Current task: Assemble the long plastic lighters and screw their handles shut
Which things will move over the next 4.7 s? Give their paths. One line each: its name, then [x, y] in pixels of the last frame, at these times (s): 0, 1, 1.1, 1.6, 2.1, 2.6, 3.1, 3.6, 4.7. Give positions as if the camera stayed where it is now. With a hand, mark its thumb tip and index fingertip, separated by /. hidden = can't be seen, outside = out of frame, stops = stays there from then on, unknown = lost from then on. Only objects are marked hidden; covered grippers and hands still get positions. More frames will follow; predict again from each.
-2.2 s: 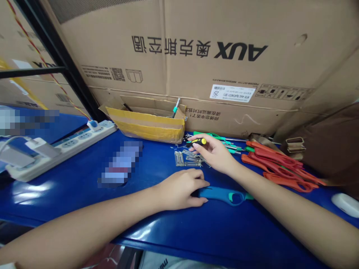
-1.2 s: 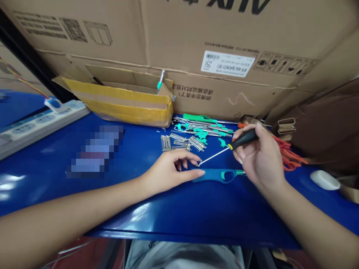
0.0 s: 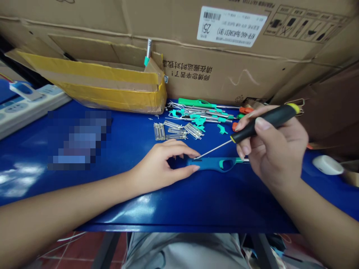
black and yellow screwdriver: [247, 132] [232, 143] [232, 144] [231, 144] [231, 143] [227, 145] [233, 152] [234, 149] [231, 147]
left hand: [197, 168]/[201, 158] [197, 177]/[201, 162] stops
right hand: [253, 120]/[252, 118] [226, 142]/[228, 135] [224, 144]/[227, 136] [223, 144]/[226, 136] [216, 150]/[225, 134] [233, 151]/[235, 116] [228, 153]/[231, 124] [233, 156]/[230, 125] [246, 145]/[234, 114]

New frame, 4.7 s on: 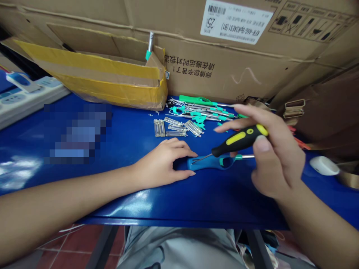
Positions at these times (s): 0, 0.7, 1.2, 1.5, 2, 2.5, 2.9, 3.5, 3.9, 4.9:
right hand: [246, 143]/[235, 110] [233, 151]/[234, 120] [238, 148]/[233, 113] [240, 146]/[237, 111] [232, 151]/[234, 115] [229, 152]/[234, 121] [229, 152]/[235, 115] [226, 155]/[230, 125] [229, 152]/[232, 121] [238, 152]/[238, 109]

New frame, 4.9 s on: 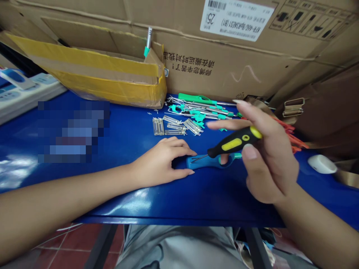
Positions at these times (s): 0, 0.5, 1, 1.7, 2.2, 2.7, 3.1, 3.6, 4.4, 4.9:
black and yellow screwdriver: [227, 145] [228, 154] [228, 152] [229, 151] [226, 146] stops
right hand: [237, 150]/[238, 106] [237, 165]/[242, 131] [232, 155]/[232, 125] [228, 159]/[233, 126] [234, 154]/[227, 117] [229, 155]/[228, 121] [230, 156]/[230, 123] [234, 151]/[230, 117] [235, 158]/[232, 117] [230, 155]/[231, 117]

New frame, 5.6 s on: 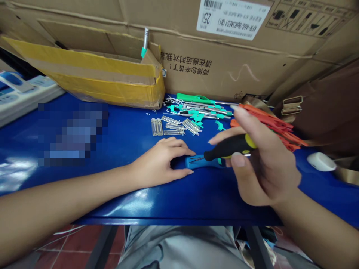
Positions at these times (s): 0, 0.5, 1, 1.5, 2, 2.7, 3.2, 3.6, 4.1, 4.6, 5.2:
black and yellow screwdriver: [223, 149] [223, 150] [218, 148] [219, 151] [219, 148] [219, 151] [221, 154] [217, 153] [214, 153] [212, 157] [272, 122]
long blue lighter: [212, 163] [211, 164] [211, 163] [211, 163] [211, 163] [211, 164] [210, 165] [211, 164] [199, 162] [197, 164] [214, 162]
right hand: [232, 158]/[242, 108] [218, 161]/[242, 117] [217, 158]/[223, 122] [229, 161]/[225, 122] [225, 155]/[219, 128] [228, 156]/[211, 132] [214, 159]/[213, 153] [220, 159]/[211, 139] [217, 163]/[209, 140] [209, 168]/[208, 147] [288, 112]/[288, 73]

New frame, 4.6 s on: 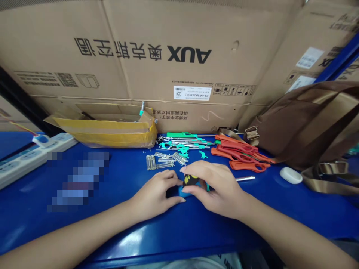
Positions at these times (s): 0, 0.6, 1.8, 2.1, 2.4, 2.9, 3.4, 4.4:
black and yellow screwdriver: [191, 182] [215, 156] [186, 126] [184, 131] [185, 133] [182, 131] [196, 153] [224, 170]
long blue lighter: [187, 192] [201, 188] [180, 127] [178, 131] [178, 133] [178, 133] [184, 133] [184, 133]
left hand: [185, 199]/[184, 191] [180, 200]/[183, 185] [172, 182]/[177, 181] [172, 185]/[175, 186] [172, 185]/[175, 187] [172, 184]/[176, 186] [171, 182]/[174, 183] [167, 172]/[172, 172]
right hand: [184, 190]/[180, 174] [217, 149]/[209, 132] [185, 126]/[184, 125] [181, 135]/[181, 130] [181, 137]/[180, 132] [182, 134]/[179, 130] [193, 156]/[194, 157] [232, 154]/[230, 151]

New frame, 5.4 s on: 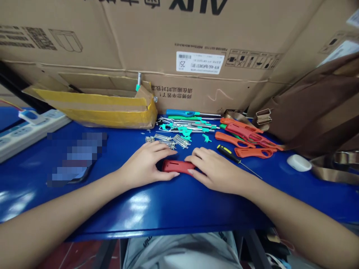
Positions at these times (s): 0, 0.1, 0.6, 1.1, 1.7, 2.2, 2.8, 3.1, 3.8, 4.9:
red lighter handle half: [181, 166] [183, 166] [189, 168] [188, 169] [188, 184] [190, 182] [191, 179] [189, 180] [188, 174] [188, 170]
red lighter handle half: [181, 169] [183, 169] [188, 172] [186, 163] [187, 158] stops
metal lighter tube with green connector: hidden hidden hidden hidden hidden hidden hidden hidden [200, 119] [205, 137]
left hand: [177, 173]/[178, 155] [177, 176]/[179, 159] [178, 176]/[181, 161] [176, 172]/[180, 160] [173, 165]/[179, 156] [179, 201]/[185, 176] [176, 190]/[190, 173] [178, 190]/[186, 174] [176, 183]/[178, 174] [177, 169]/[178, 160]
right hand: [189, 172]/[186, 164] [189, 175]/[188, 163] [199, 175]/[197, 169] [200, 177]/[200, 177] [195, 191]/[199, 188] [199, 152]/[195, 149] [205, 138]/[201, 131] [197, 133]/[194, 132] [202, 119]/[201, 121] [207, 139]/[210, 145]

